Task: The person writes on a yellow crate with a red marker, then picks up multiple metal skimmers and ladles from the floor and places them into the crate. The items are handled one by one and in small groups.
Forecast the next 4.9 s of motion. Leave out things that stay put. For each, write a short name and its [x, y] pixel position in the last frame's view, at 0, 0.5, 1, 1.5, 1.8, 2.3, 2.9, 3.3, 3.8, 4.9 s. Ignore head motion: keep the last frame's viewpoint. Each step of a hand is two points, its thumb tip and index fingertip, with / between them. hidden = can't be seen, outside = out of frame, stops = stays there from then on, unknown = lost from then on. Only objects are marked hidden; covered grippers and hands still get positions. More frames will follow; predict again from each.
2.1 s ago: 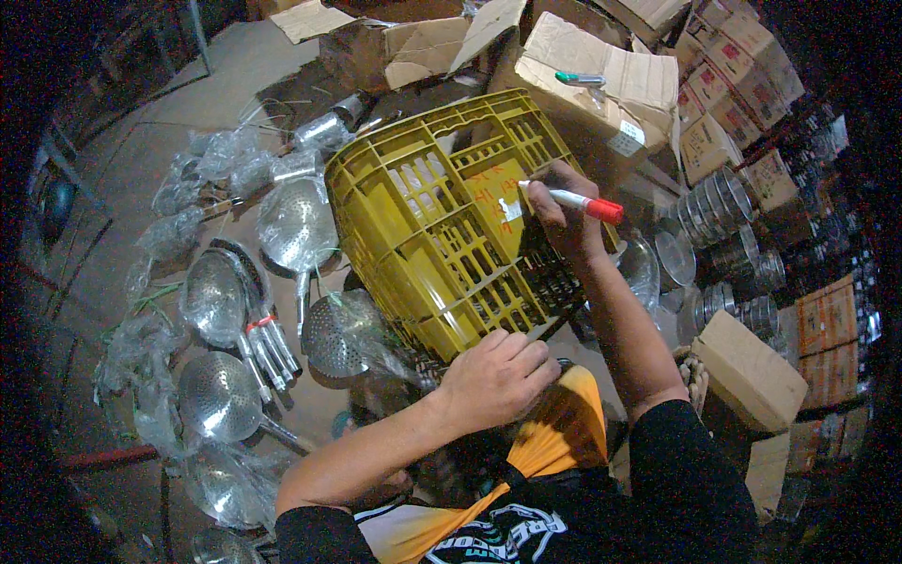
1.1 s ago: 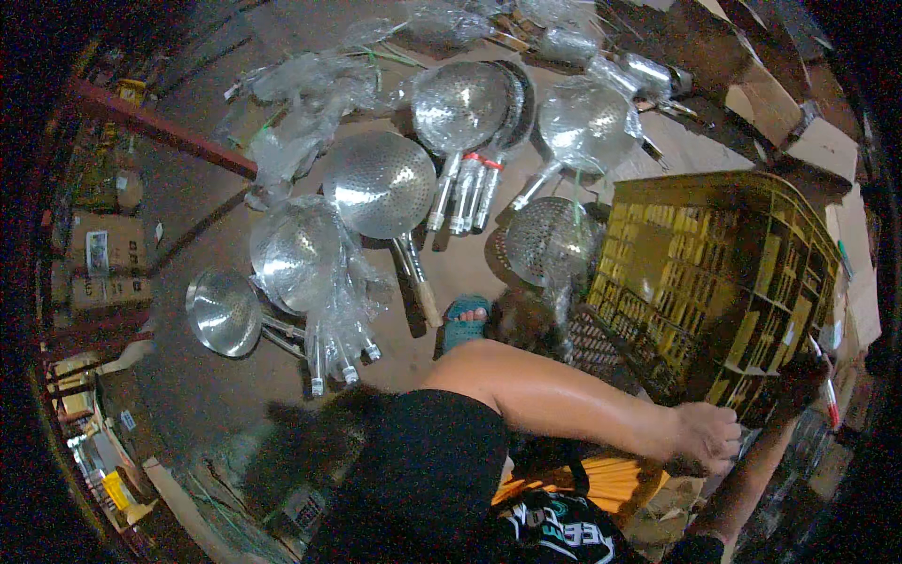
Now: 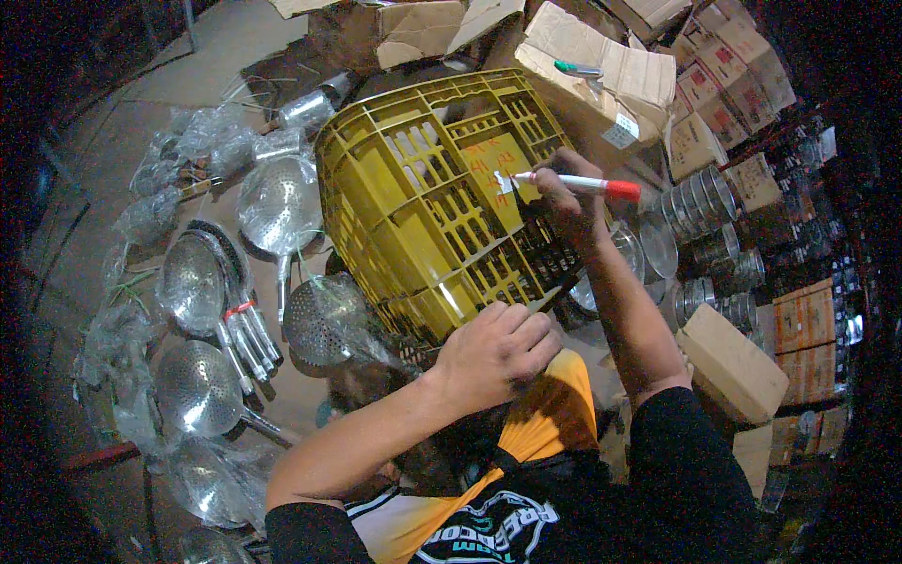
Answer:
yellow plastic crate: [440, 204] [440, 202] [442, 205] [438, 213] [427, 243] [445, 244] [461, 261] [464, 263] [455, 262] [445, 237]
red and white marker: [581, 183] [576, 179] [578, 178] [599, 176] [647, 175] [657, 185] [670, 219] [667, 218] [653, 203] [633, 202]
left hand: [532, 369]/[554, 337] [533, 365]/[554, 333] [532, 359]/[544, 338] [536, 367]/[547, 344] [570, 365]/[576, 359] [585, 372]/[578, 372] [581, 406]/[577, 401] [577, 410]/[579, 396] [575, 387]/[573, 381] [550, 406]/[563, 382]
right hand: [539, 170]/[538, 176] [537, 169]/[538, 174] [536, 163]/[537, 169] [561, 164]/[561, 170] [617, 166]/[603, 158] [636, 169]/[616, 163] [653, 201]/[636, 193] [643, 208]/[639, 201] [645, 191]/[629, 183] [610, 185]/[605, 185]

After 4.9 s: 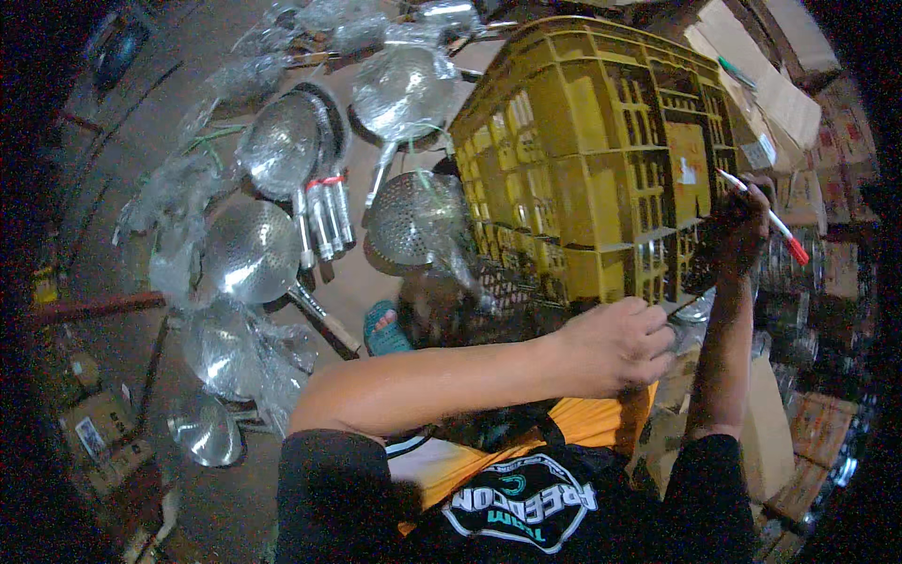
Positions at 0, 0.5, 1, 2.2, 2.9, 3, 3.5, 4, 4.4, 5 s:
yellow plastic crate: [595, 166] [585, 176] [578, 177] [527, 174] [544, 152] [545, 145] [535, 147] [535, 143] [531, 164] [614, 125]
red and white marker: [765, 216] [778, 224] [780, 214] hidden hidden hidden hidden hidden [750, 148] [748, 156]
left hand: [635, 382]/[659, 361] [658, 376]/[663, 364] [671, 362]/[669, 353] [689, 289]/[690, 269] [698, 267]/[709, 254] [694, 266]/[703, 251] [692, 261]/[699, 243] [698, 259]/[702, 242] [672, 299]/[680, 291] [635, 309]/[654, 289]
right hand: [751, 190]/[746, 187] [740, 207]/[743, 187] [764, 200]/[756, 186] [725, 130]/[740, 120] [709, 122]/[716, 117] [703, 120]/[708, 116] [693, 115]/[695, 114] [698, 119]/[698, 121] [733, 134]/[730, 138] [724, 129]/[719, 136]

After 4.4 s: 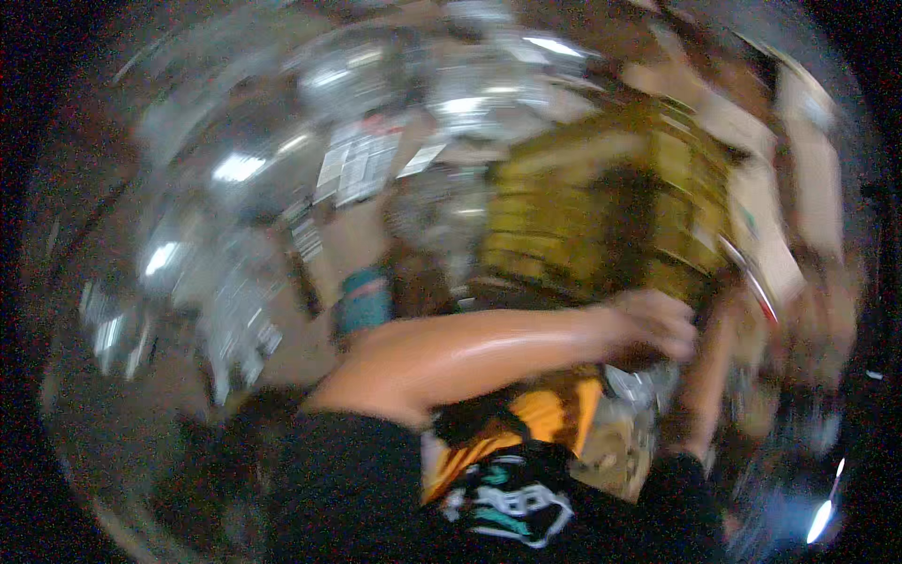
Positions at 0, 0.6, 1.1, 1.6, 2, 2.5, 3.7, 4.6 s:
yellow plastic crate: [609, 211] [688, 219] [664, 209] [607, 193] [587, 190] [597, 188] [620, 224] [605, 242]
red and white marker: [750, 279] [749, 283] [743, 275] hidden hidden hidden [789, 296] [774, 318]
left hand: [670, 357]/[678, 354] [644, 355]/[666, 344] [641, 353]/[663, 343] [688, 330]/[693, 320] [691, 326]/[693, 316] [697, 323]/[696, 315] [345, 277]/[332, 264] [309, 287]/[293, 272]
right hand: [742, 264]/[738, 266] [742, 258]/[736, 261] [735, 253]/[724, 253] [709, 243]/[702, 243] [718, 238]/[711, 236] [734, 254]/[725, 250] [771, 270]/[759, 258] [742, 269]/[735, 268]

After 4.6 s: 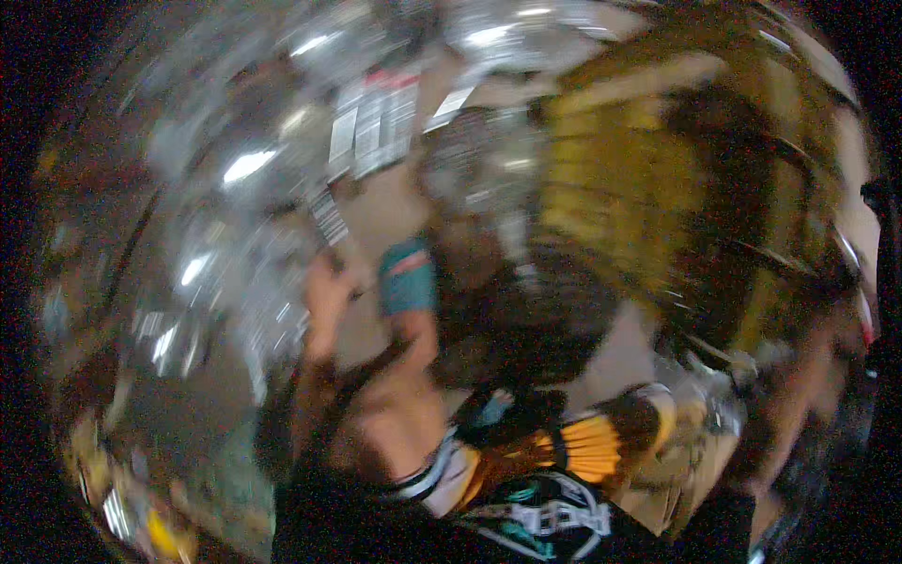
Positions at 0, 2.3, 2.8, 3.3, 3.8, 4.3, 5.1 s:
yellow plastic crate: [684, 190] hidden hidden [679, 153] [693, 140] stops
red and white marker: [863, 313] hidden hidden [846, 272] [839, 274] [834, 265] [833, 269]
perforated skimmer with plastic-wrapped handle: [482, 166] [489, 139] [491, 138] [506, 147] stops
left hand: [350, 266]/[332, 252] [503, 224]/[522, 217] [526, 218]/[538, 219] [587, 205]/[599, 177] [764, 288]/[778, 269] stops

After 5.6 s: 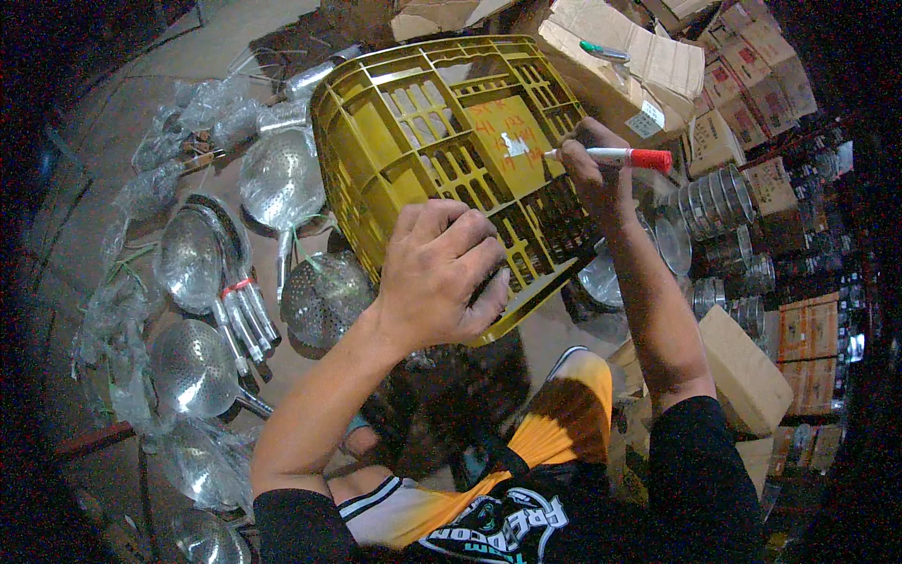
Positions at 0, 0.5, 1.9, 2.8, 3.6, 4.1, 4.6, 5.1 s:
yellow plastic crate: [457, 175] [454, 170] [470, 179] [470, 179] [470, 179] [470, 179] [469, 162] [497, 225]
red and white marker: [609, 157] [627, 154] [830, 137] hidden hidden hidden [487, 44] [520, 169]
left hand: [499, 275]/[495, 255] [492, 255]/[483, 236] unknown
right hand: [569, 146]/[571, 155] [588, 120]/[584, 105] [852, 168]/[793, 202] unknown

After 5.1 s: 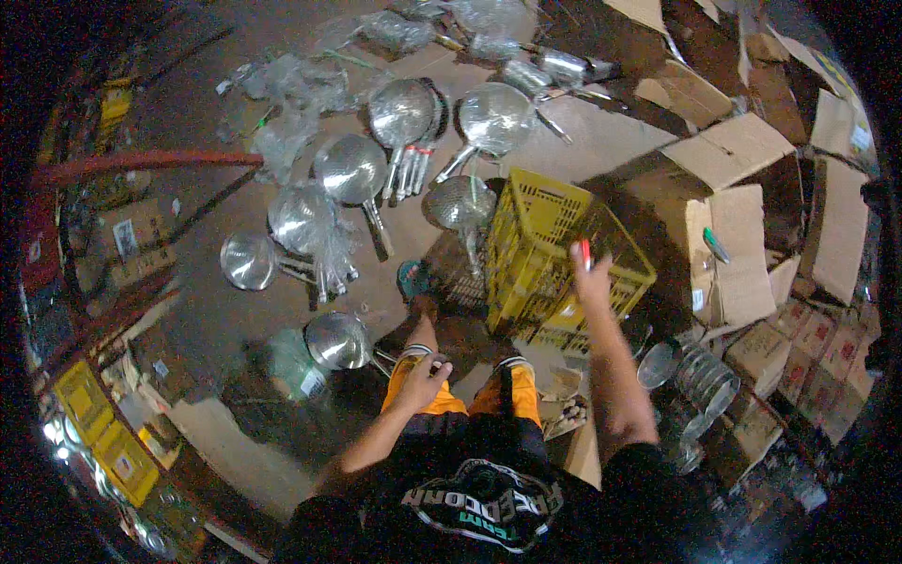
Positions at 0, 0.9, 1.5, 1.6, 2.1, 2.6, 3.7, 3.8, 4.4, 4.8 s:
yellow plastic crate: [561, 262] [583, 250] [560, 249] [561, 236] [559, 232] [559, 232] [559, 232] [559, 232] [559, 226] [564, 226]
red and white marker: [585, 258] [623, 254] [578, 325] [584, 312] hidden hidden hidden hidden hidden hidden
left hand: [450, 367]/[442, 360] [446, 352]/[438, 342] [428, 352]/[420, 345] [427, 339]/[419, 332] [427, 359]/[419, 351] [390, 424]/[382, 421] [403, 431]/[398, 425] [403, 432]/[398, 424] [342, 323]/[338, 328] [322, 282]/[318, 289]
right hand: [575, 248]/[610, 257] [611, 246]/[635, 254] [567, 323]/[594, 319] [568, 312]/[584, 306] [540, 446]/[546, 433] [578, 435]/[580, 423] [585, 428]/[583, 421] [586, 428]/[584, 421] [544, 306]/[546, 296] [518, 260]/[540, 236]

